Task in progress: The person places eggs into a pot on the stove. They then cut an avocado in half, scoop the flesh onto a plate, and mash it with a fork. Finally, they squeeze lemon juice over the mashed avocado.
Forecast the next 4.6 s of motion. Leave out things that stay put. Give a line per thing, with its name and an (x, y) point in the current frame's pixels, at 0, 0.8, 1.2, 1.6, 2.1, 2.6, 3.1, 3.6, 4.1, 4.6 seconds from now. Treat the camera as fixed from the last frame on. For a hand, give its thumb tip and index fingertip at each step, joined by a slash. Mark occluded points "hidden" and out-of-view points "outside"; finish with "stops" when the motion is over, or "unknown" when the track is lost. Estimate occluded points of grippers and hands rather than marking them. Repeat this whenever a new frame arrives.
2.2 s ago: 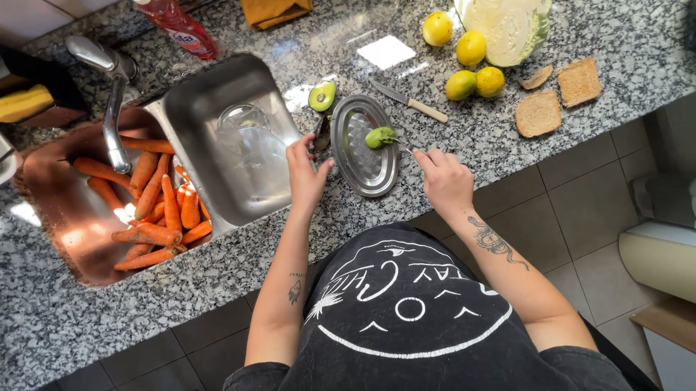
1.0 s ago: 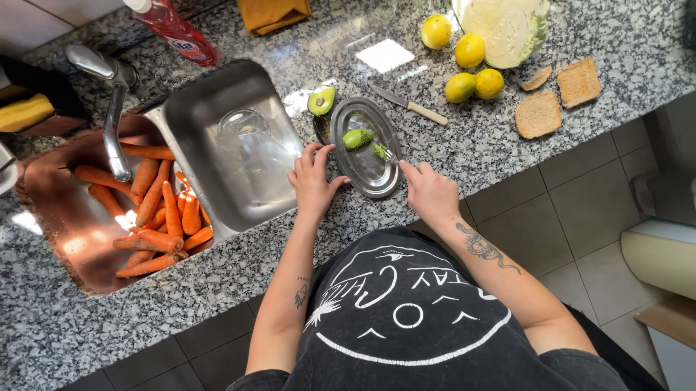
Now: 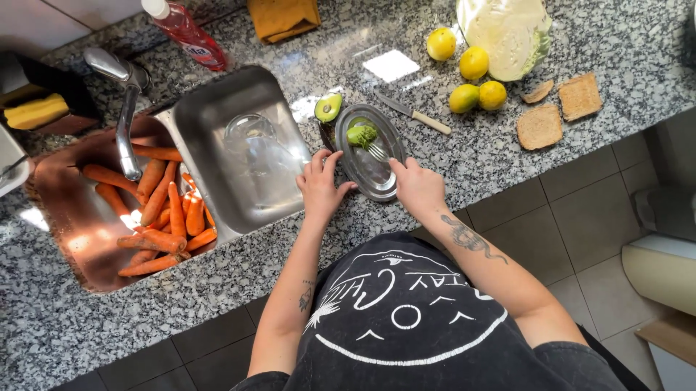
metal fork with dark handle: (384, 157) (369, 150) (375, 143) (374, 148) (377, 139) (392, 159) (391, 154) (382, 154) (373, 151) (391, 156)
right hand: (402, 176)/(392, 163) (385, 168)/(376, 154) (392, 166)/(382, 152) (388, 166)/(382, 153) (389, 159)/(381, 146) (406, 176)/(397, 165) (404, 177)/(396, 164) (396, 174)/(387, 160) (385, 167)/(375, 155) (405, 178)/(396, 164)

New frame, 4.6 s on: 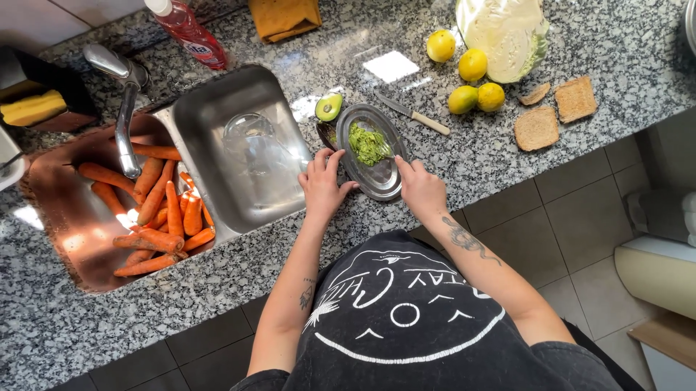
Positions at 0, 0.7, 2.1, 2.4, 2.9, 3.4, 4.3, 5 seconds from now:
metal fork with dark handle: (393, 155) (387, 160) (380, 140) (390, 149) (384, 176) (396, 164) (372, 150) (681, 266)
left hand: (357, 188)/(343, 154) (358, 188)/(343, 154) (356, 188)/(342, 155) (356, 189)/(342, 155) (357, 189)/(343, 154) (358, 190)/(345, 155) (357, 189)/(343, 155) (339, 186)/(320, 160)
right hand: (406, 177)/(397, 163) (402, 178)/(393, 166) (391, 156)/(384, 148) (402, 167)/(394, 157) (399, 193)/(387, 179) (410, 185)/(401, 173) (387, 167)/(379, 158) outside/(694, 218)

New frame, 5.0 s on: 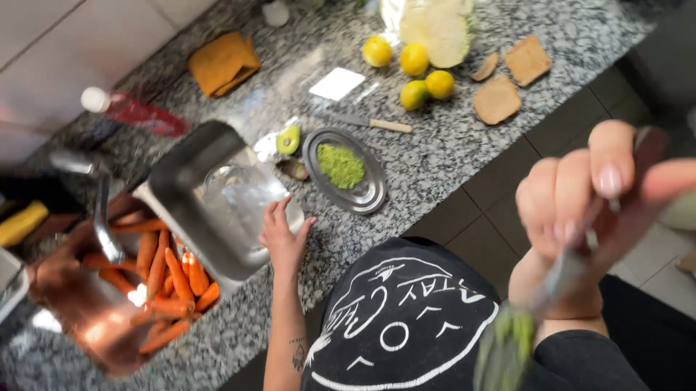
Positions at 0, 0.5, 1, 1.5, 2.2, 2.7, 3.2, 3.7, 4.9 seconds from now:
metal fork with dark handle: (571, 261) outside (438, 170) (418, 167) (418, 167) hidden hidden hidden hidden
small piece of toast: (485, 66) (485, 66) (485, 66) (480, 73) (311, 386) outside hidden hidden hidden
left hand: (315, 219)/(290, 200) (331, 212)/(306, 188) (326, 231)/(297, 216) (352, 263)/(323, 255) outside outside outside outside outside
right hand: (672, 171)/(595, 195) outside (425, 197)/(424, 197) (490, 65)/(499, 73) (309, 382)/(310, 372) outside outside outside outside

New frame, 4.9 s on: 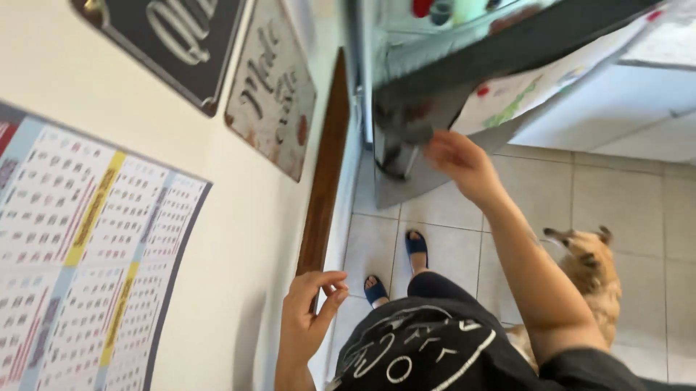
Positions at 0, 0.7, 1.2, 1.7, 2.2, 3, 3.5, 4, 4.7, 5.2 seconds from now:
dark gray refrigerator door: (500, 98) (630, 210) (653, 205) (681, 199) stops
smaller lemon half: hidden (605, 172) (605, 172) (605, 172) (571, 164) (515, 194) (449, 268) (419, 250) (442, 219) (431, 260)
larger lemon half: hidden (552, 145) (552, 145) (552, 145) (552, 145) (552, 145) (552, 145) (552, 145) (562, 146) (442, 290)
left hand: (344, 290)/(346, 278) outside (452, 295)/(449, 301) (404, 257)/(401, 267) (424, 277)/(419, 274) (451, 253)/(448, 248) (439, 256)/(457, 258) (411, 234)/(434, 247) (430, 208)/(454, 215) (423, 253)/(446, 254)
right hand: (436, 160)/(433, 132) outside unknown

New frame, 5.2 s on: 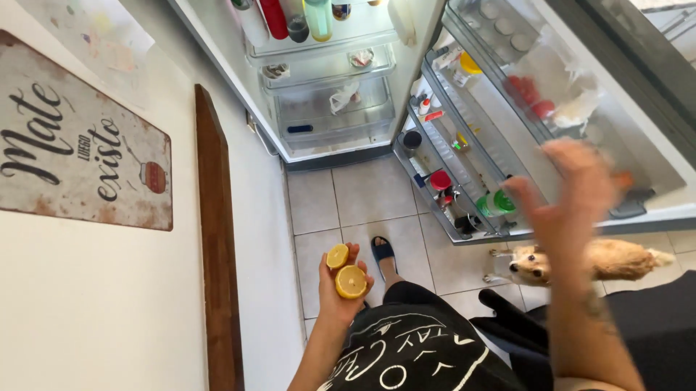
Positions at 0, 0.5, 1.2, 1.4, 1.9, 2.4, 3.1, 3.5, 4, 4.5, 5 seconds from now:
dark gray refrigerator door: (533, 125) (545, 162) (329, 117) (329, 117) (329, 117) hidden hidden hidden hidden hidden hidden
smaller lemon half: (337, 256) (315, 311) (410, 271) (508, 190) outside outside outside outside outside outside outside
larger lemon half: (350, 282) (325, 347) (410, 304) (508, 219) outside outside outside outside outside outside outside
left hand: (328, 253)/(349, 247) (307, 304)/(330, 308) (404, 254)/(430, 275) (505, 173)/(529, 191) outside outside outside outside outside outside outside
right hand: (502, 178)/(543, 145) outside (590, 193)/(583, 189) (599, 182)/(597, 157) outside outside outside outside outside outside outside

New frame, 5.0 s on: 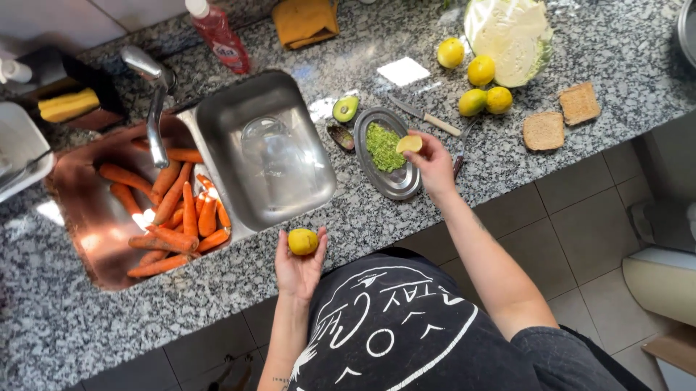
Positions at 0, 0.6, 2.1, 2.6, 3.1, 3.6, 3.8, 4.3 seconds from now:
metal fork with dark handle: (461, 155) (461, 155) (461, 155) (461, 155) (461, 155) (461, 155) (461, 155) (454, 170)
smaller lemon half: (409, 144) (410, 125) (383, 11) stops
larger lemon half: (302, 241) (337, 155) (343, 15) stops
salt shaker with dark top: hidden outside (440, 126) (429, 163) (430, 160) (447, 151) (402, 190) (407, 17)
left hand: (282, 230)/(306, 236) (331, 139)/(333, 127) (334, 226)/(325, 199) (314, 284)/(313, 267) (309, 282)/(308, 266) (328, 259)/(329, 246) (375, 227)/(365, 191) (392, 52)/(379, 24)
right hand: (401, 151)/(410, 130) (403, 132)/(415, 108) (423, 140)/(462, 104) (418, 147)/(453, 127) (418, 138)/(455, 117) (468, 141)/(454, 143) (414, 174)/(391, 189) (474, 150)/(462, 151)

